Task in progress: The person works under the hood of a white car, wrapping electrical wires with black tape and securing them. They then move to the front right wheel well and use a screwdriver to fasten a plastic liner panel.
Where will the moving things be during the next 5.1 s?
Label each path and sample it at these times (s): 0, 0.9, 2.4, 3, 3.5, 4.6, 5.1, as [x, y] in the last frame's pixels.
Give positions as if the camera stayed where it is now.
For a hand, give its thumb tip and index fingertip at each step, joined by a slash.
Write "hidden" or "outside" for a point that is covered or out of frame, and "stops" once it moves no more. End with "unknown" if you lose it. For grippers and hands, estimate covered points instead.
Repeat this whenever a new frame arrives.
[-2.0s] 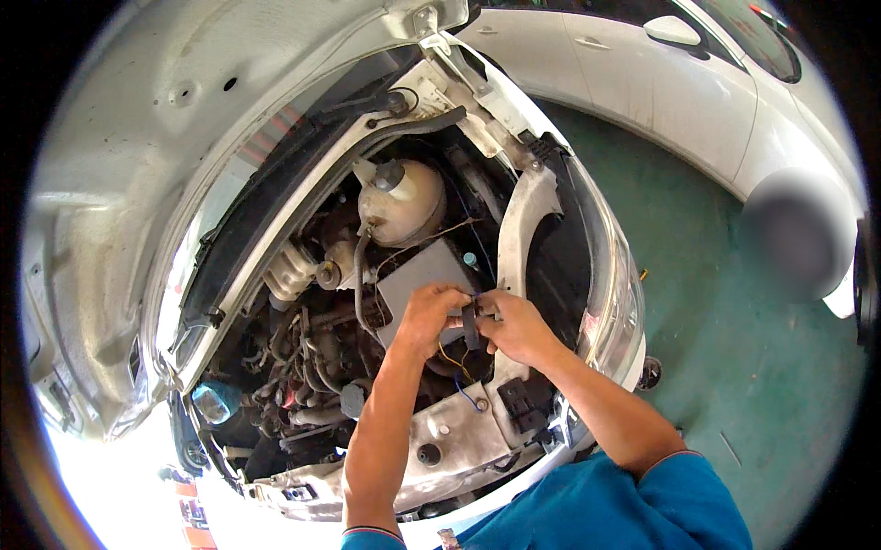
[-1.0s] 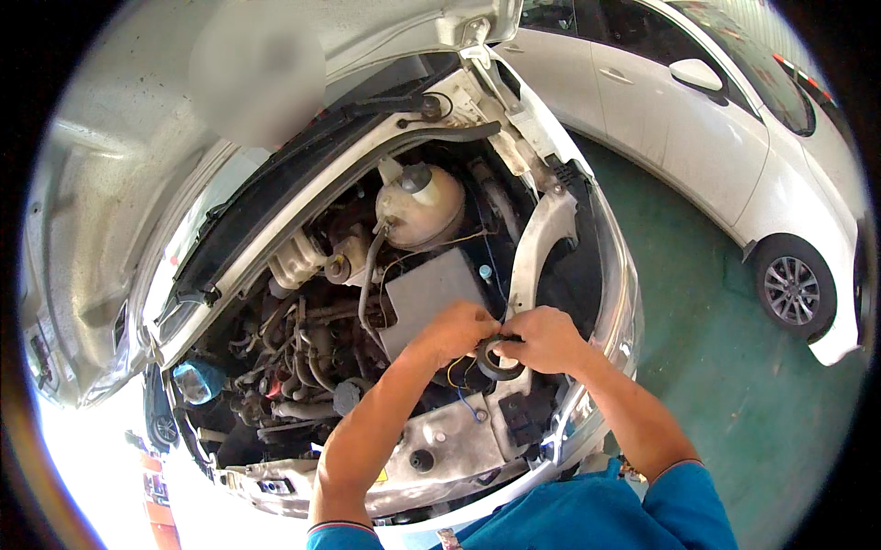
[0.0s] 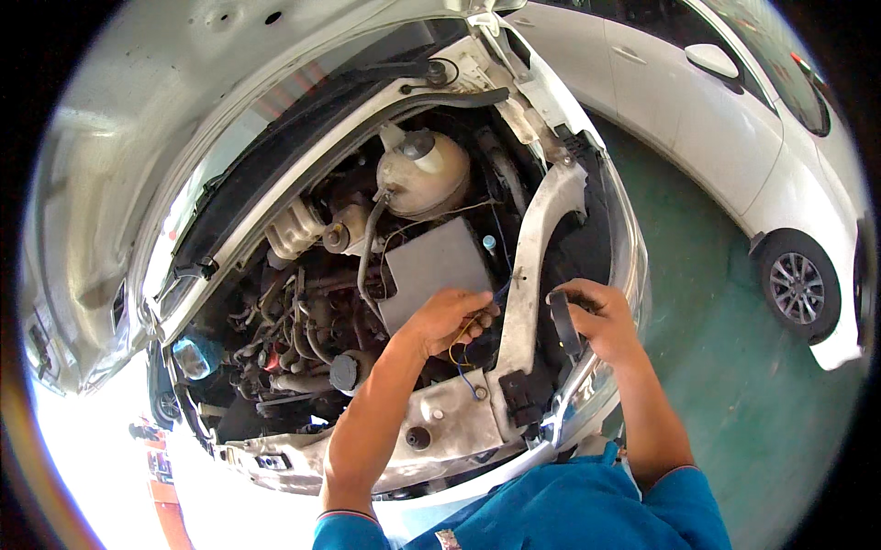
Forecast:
black electrical tape roll: [566, 323] [567, 331] [524, 402] [537, 428] [536, 420] [499, 320] [498, 339]
left hand: [489, 293]/[492, 313] [486, 297]/[488, 317] [495, 391]/[491, 386] [430, 363]/[438, 368] [472, 386]/[476, 374] [487, 324]/[485, 320] [472, 314]/[476, 309]
right hand: [560, 307]/[551, 299] [565, 316]/[554, 309] [518, 396]/[514, 379] [529, 422]/[518, 403] [533, 408]/[520, 388] [492, 314]/[486, 312] [491, 331]/[490, 322]

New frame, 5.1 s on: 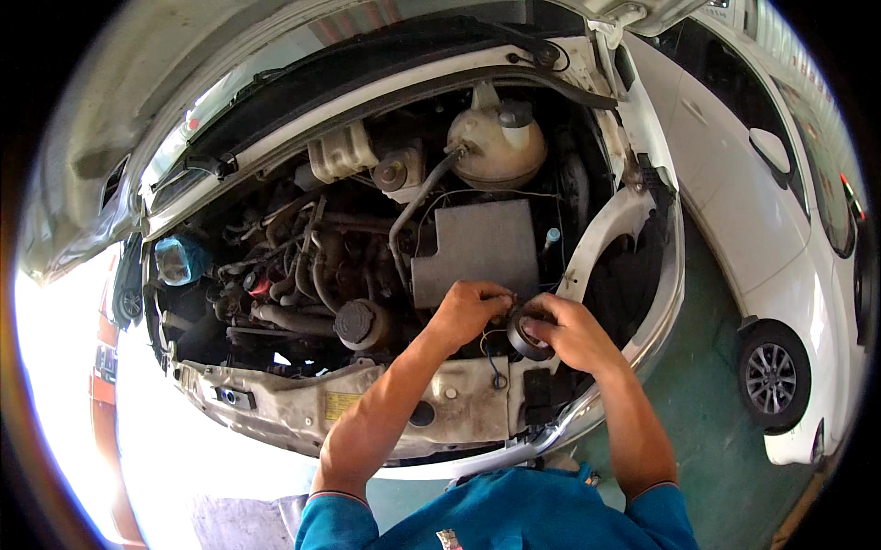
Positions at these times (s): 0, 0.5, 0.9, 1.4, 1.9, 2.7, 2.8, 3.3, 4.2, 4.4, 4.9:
black electrical tape roll: [531, 333] [537, 330] [553, 330] [547, 329] [549, 324] [546, 329] [545, 328] [540, 330] [544, 334] stops
left hand: [508, 300]/[510, 295] [508, 296]/[507, 294] [510, 295]/[510, 293] [509, 295]/[510, 293] [512, 299]/[513, 296] [517, 296]/[521, 293] [516, 295]/[520, 292] [516, 289]/[517, 306] [514, 291]/[513, 314] [516, 293]/[515, 315] [517, 297]/[516, 304]
right hand: [528, 323]/[526, 313] [534, 319]/[523, 310] [542, 318]/[542, 309] [535, 320]/[531, 308] [536, 315]/[529, 308] [536, 318]/[531, 302] [535, 317]/[530, 300] [534, 315]/[527, 301] [535, 320]/[529, 308] [534, 320]/[530, 309] [552, 319]/[542, 311]

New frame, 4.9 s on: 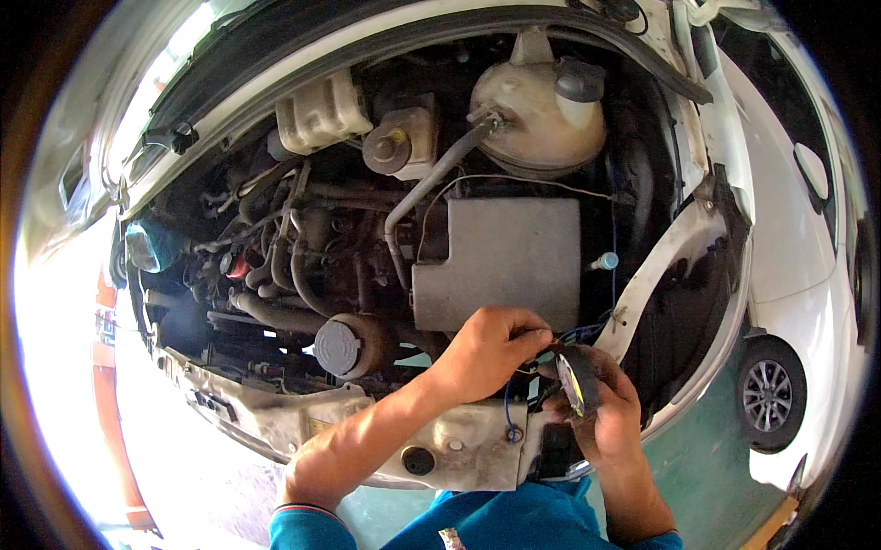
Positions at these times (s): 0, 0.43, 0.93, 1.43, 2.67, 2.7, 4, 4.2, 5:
black electrical tape roll: [577, 382] [587, 364] [588, 356] [579, 303] [563, 337] [557, 342] [567, 287] [540, 278] [554, 311]
blue and yellow wire bundle: [542, 353] [541, 348] [552, 354] [560, 346] [536, 350] [536, 351] [553, 344] stops
left hand: [549, 336]/[544, 337] [543, 353]/[541, 332] [543, 349]/[543, 336] [544, 348]/[541, 345] [545, 317]/[543, 304] [545, 315]/[542, 303] [545, 331]/[537, 320] [542, 331]/[535, 328] [547, 324]/[537, 312]
right hand: [588, 366]/[573, 345] [606, 353]/[583, 349] [623, 347]/[587, 345] [582, 327]/[597, 293] [551, 333]/[564, 319] [542, 342]/[558, 328] [569, 262]/[579, 257] [534, 264]/[551, 252] [558, 348]/[571, 333]

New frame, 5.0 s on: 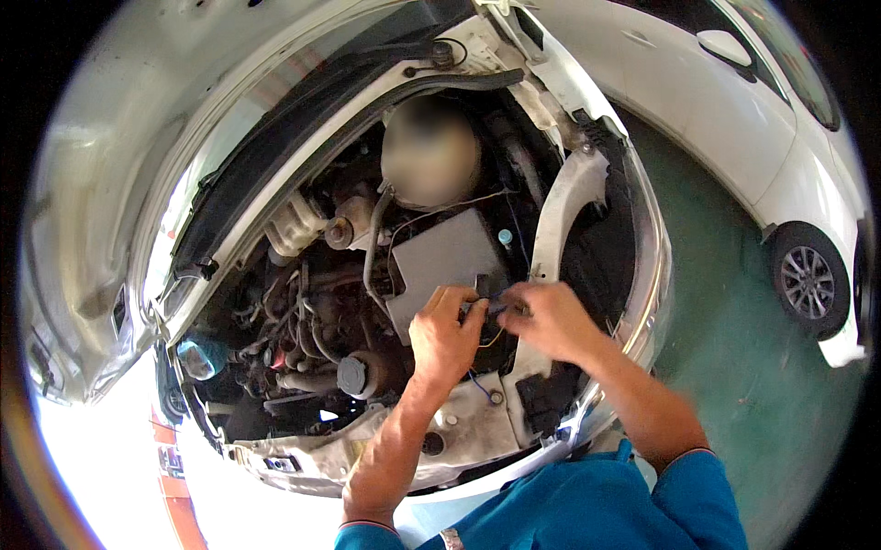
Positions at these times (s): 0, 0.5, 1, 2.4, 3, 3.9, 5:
black electrical tape roll: [482, 291] [494, 321] [533, 297] [486, 321] [482, 317] [450, 267] [485, 299]
blue and yellow wire bundle: [493, 319] [482, 337] [496, 317] [476, 297] [473, 293] [474, 298] [482, 285]
left hand: [480, 303]/[470, 297] [481, 301]/[476, 298] [483, 307]/[477, 303] [473, 304]/[464, 295] [497, 320]/[472, 316] [435, 269]/[428, 239] [479, 286]/[470, 280]
right hand: [500, 318]/[509, 304] [494, 322]/[505, 317] [530, 291]/[542, 286] [490, 293]/[485, 284] [487, 288]/[488, 283] [489, 287]/[489, 286] [492, 282]/[491, 263]

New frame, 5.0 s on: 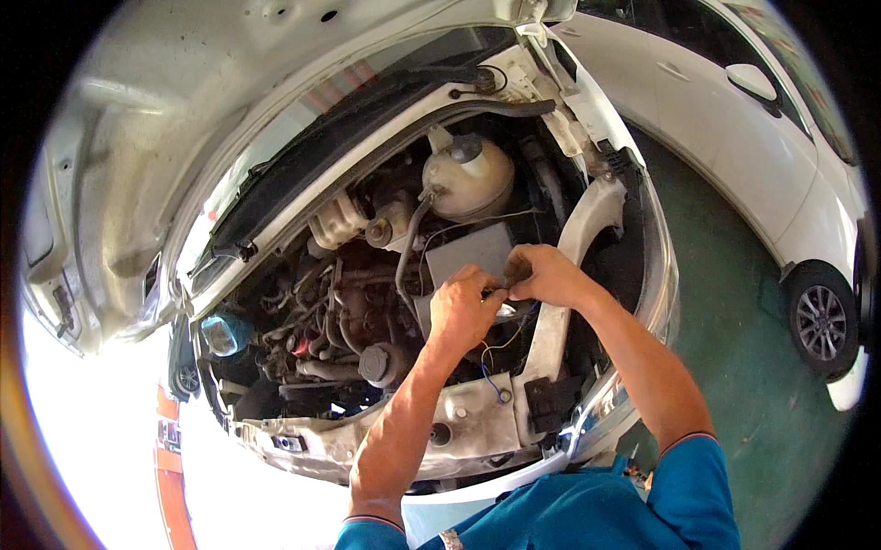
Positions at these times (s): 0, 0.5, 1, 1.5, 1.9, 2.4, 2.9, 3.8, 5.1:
black electrical tape roll: [504, 307] [508, 310] [514, 327] [516, 308] [498, 276] [496, 316] [506, 329] [513, 266] [506, 310]
blue and yellow wire bundle: [502, 293] [493, 333] [487, 334] [499, 321] [510, 323] [508, 330] [493, 339] [519, 313] [497, 341]
left hand: [500, 294]/[492, 288] [501, 288]/[489, 285] [492, 305]/[496, 305] [504, 319]/[501, 308] [501, 310]/[495, 306] [491, 305]/[486, 301] [489, 305]/[486, 301] [510, 315]/[501, 307] [494, 303]/[488, 296]
right hand: [511, 291]/[513, 275] [507, 321]/[522, 307] [503, 353]/[521, 337] [509, 293]/[526, 277] [470, 253]/[499, 259] [502, 286]/[514, 277] [508, 337]/[520, 324] [509, 237]/[521, 235] [501, 332]/[520, 323]

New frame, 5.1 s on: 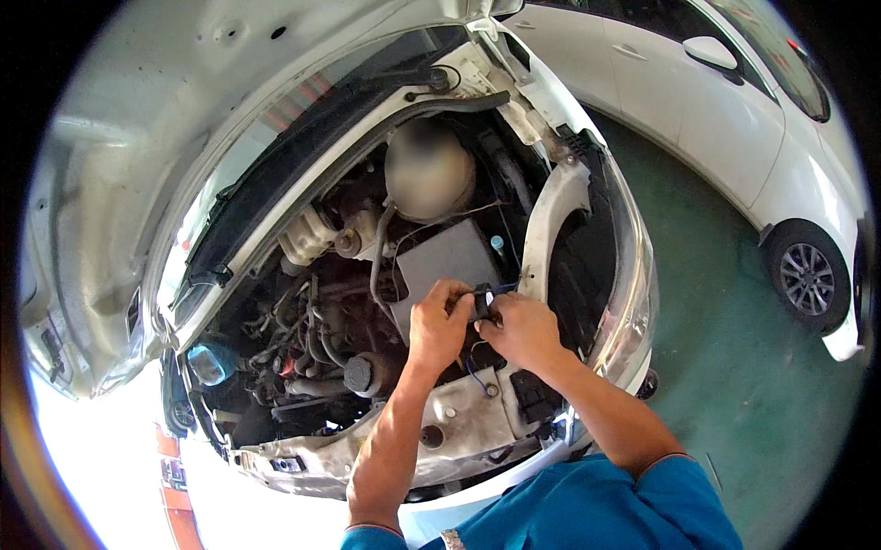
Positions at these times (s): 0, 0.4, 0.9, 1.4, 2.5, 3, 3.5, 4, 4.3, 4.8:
black electrical tape roll: [483, 304] [490, 315] [489, 315] [497, 317] [504, 329] [504, 340] [502, 349] [502, 386] [520, 378] [595, 315]
left hand: [470, 298]/[463, 291] [477, 294]/[470, 292] [475, 305]/[472, 297] [479, 307]/[477, 303] [484, 308]/[490, 311] [492, 311]/[488, 321] [491, 317]/[484, 326] [490, 318]/[483, 315] [491, 318]/[488, 335] [459, 309]/[470, 318]
right hand: [480, 326]/[499, 315] [487, 326]/[502, 318] [488, 334]/[503, 325] [498, 339]/[508, 327] [496, 324]/[505, 322] [496, 337]/[509, 323] [497, 341]/[509, 325] [489, 386]/[485, 357] [514, 374]/[511, 346] [592, 305]/[585, 287]

